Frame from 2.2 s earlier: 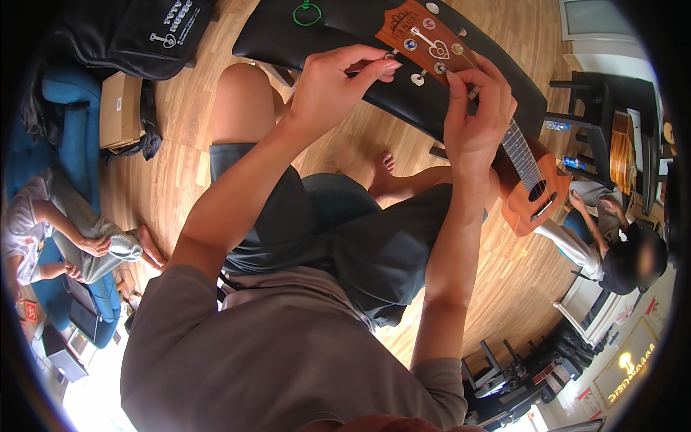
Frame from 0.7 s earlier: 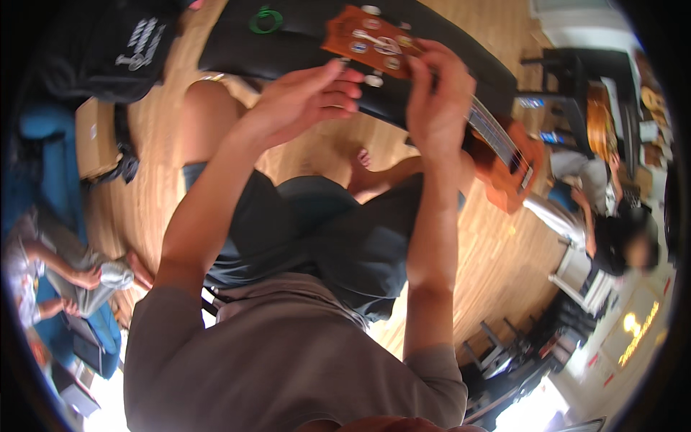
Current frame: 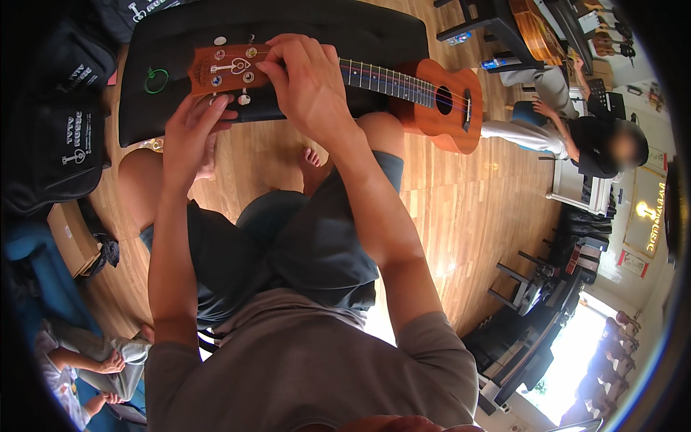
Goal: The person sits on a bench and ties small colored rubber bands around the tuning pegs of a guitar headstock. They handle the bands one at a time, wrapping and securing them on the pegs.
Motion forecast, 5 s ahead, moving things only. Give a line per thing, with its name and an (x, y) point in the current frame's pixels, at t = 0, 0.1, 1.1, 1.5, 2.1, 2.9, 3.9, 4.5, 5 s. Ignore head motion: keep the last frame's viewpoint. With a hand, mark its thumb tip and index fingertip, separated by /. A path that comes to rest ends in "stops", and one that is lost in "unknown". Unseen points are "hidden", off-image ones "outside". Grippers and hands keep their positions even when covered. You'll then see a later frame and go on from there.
brown wooden ukulele: (373, 78) (371, 78) (323, 82) (335, 88) (336, 83) (334, 78) (342, 78) (337, 76) (334, 79)
left hand: (213, 96)/(219, 90) (205, 92)/(218, 86) (194, 87)/(213, 77) (200, 87)/(218, 80) (196, 97)/(226, 92) (220, 103)/(219, 96) (222, 98)/(227, 93) (213, 93)/(234, 91) (208, 95)/(235, 98)
right hand: (264, 67)/(272, 59) (262, 68)/(270, 60) (223, 80)/(225, 73) (226, 89)/(228, 78) (225, 85)/(223, 68) (226, 84)/(221, 61) (228, 81)/(223, 57) stops

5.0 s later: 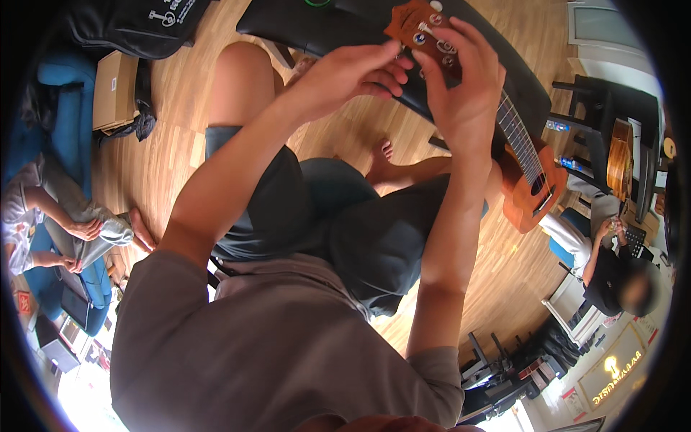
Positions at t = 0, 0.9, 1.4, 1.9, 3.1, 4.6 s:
brown wooden ukulele: (512, 125) (510, 121) (518, 126) (521, 132) (503, 117) (494, 114)
left hand: (394, 48)/(408, 68) (406, 69)/(409, 68) (405, 57)/(419, 69) (408, 62)/(421, 80) (395, 38)/(407, 43) (374, 31)/(364, 26)
right hand: (426, 52)/(440, 29) (429, 61)/(446, 37) (440, 67)/(462, 41) (448, 70)/(464, 44) (432, 59)/(435, 50) (401, 34)/(403, 31)

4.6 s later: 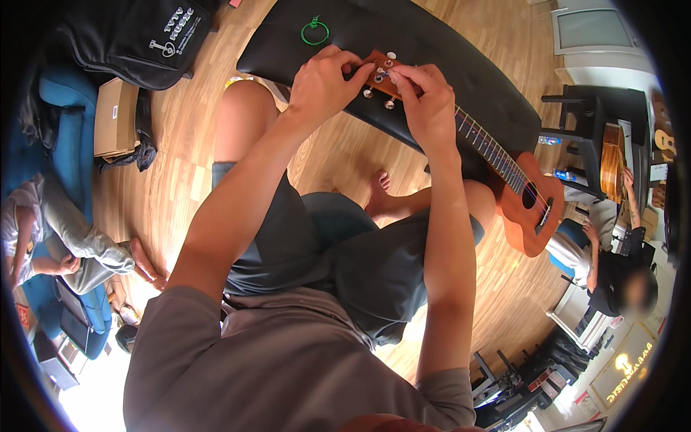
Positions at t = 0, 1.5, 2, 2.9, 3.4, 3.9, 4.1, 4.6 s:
brown wooden ukulele: (486, 146) (489, 146) (489, 150) (489, 146) (489, 147) (494, 154) stops
blue ukulele string: (475, 140) (478, 146) (480, 150) (480, 148) (480, 150) (481, 156) (479, 161) (482, 177)
left hand: (369, 71)/(359, 66) (380, 64)/(380, 59) (373, 69)/(370, 63) (386, 61)/(389, 50) (384, 64)/(387, 55) (381, 77)/(380, 70) stops
right hand: (395, 73)/(397, 70) (397, 71)/(399, 64) (398, 74)/(399, 68) (401, 68)/(405, 63) (399, 69)/(404, 64) (439, 58)/(435, 61) (447, 59)/(441, 62) (452, 63)/(450, 65)

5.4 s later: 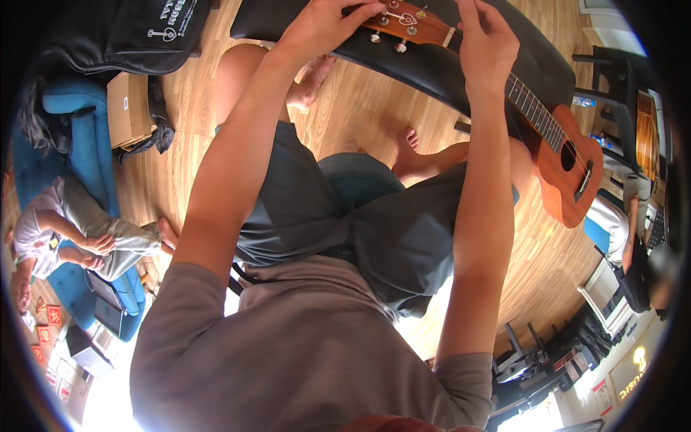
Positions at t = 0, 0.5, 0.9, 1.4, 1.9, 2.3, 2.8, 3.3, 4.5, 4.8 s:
blue ukulele string: (510, 117) (511, 110) (512, 106) (440, 44) (470, 93) (450, 128) (385, 157) (426, 202) hidden hidden
clear water bottle with blue cap: hidden hidden hidden hidden hidden (548, 281) (548, 281) (548, 281) (472, 231) (453, 227)
left hand: (380, 10)/(379, 6) (379, 14)/(379, 2) outside outside outside (319, 21)/(331, 7) (322, 119)/(321, 109) (425, 211)/(425, 197) (333, 136)/(328, 137) (340, 142)/(336, 142)
right hand: outside/(463, 2) outside/(454, 1) (417, 11)/(420, 12) (487, 88)/(489, 85) (540, 227)/(539, 221) (535, 232)/(527, 219) (440, 209)/(430, 199) (430, 216)/(417, 210) (460, 214)/(454, 227) (450, 212)/(451, 226)

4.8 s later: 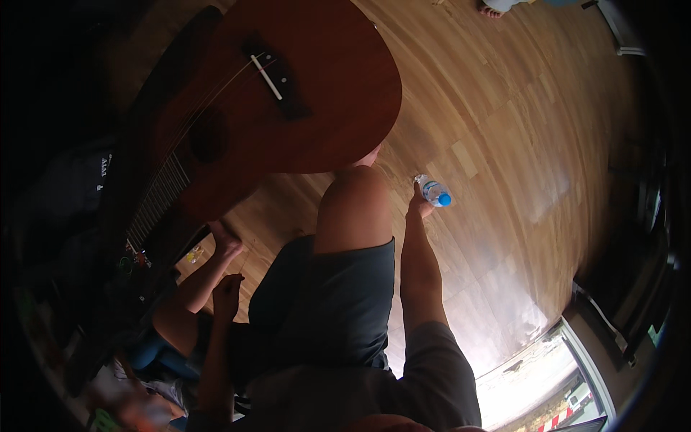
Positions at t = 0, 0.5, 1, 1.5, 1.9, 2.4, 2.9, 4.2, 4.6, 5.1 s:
blue ukulele string: hidden hidden (216, 303) (208, 299) (170, 278) (202, 279) (187, 290) (200, 300) (195, 317) (193, 296)
clear water bottle with blue cap: (433, 191) (428, 196) (374, 340) hidden hidden hidden hidden hidden hidden hidden
left hand: (237, 280)/(240, 278) (242, 283)/(243, 277) (225, 306)/(225, 299) (200, 300)/(201, 292) (177, 288)/(177, 276) (212, 291)/(214, 283) (188, 288)/(196, 275) (184, 295)/(190, 286) (183, 306)/(188, 299) (175, 297)/(182, 286)
right hand: (418, 180)/(437, 186) (399, 197)/(401, 194) (213, 309)/(220, 294) (216, 301)/(227, 315) (177, 281)/(179, 299) (198, 286)/(201, 279) (186, 303)/(181, 303) (193, 291)/(199, 291) (190, 323)/(194, 317) (192, 289)/(190, 277)

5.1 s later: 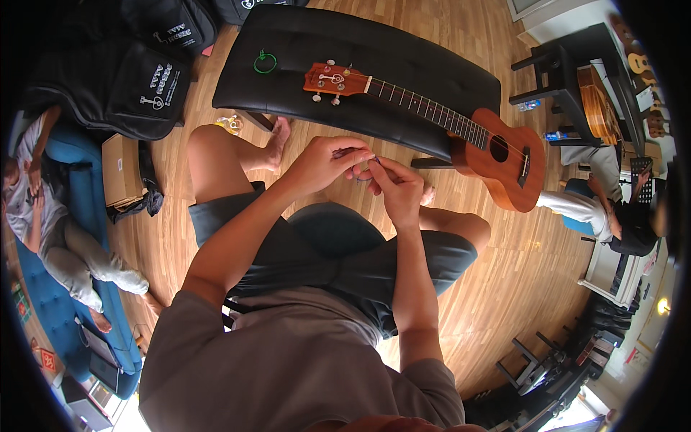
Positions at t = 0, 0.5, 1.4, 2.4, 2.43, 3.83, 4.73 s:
blue ukulele string: (363, 170) (360, 158) (366, 170) (371, 182) (371, 182) (364, 165) (362, 164)
right hand: (372, 166)/(369, 157) (375, 161)/(376, 146) (392, 163)/(372, 154) (382, 173)/(364, 176) (384, 173)/(364, 176) (373, 158)/(364, 156) (369, 166)/(365, 159)

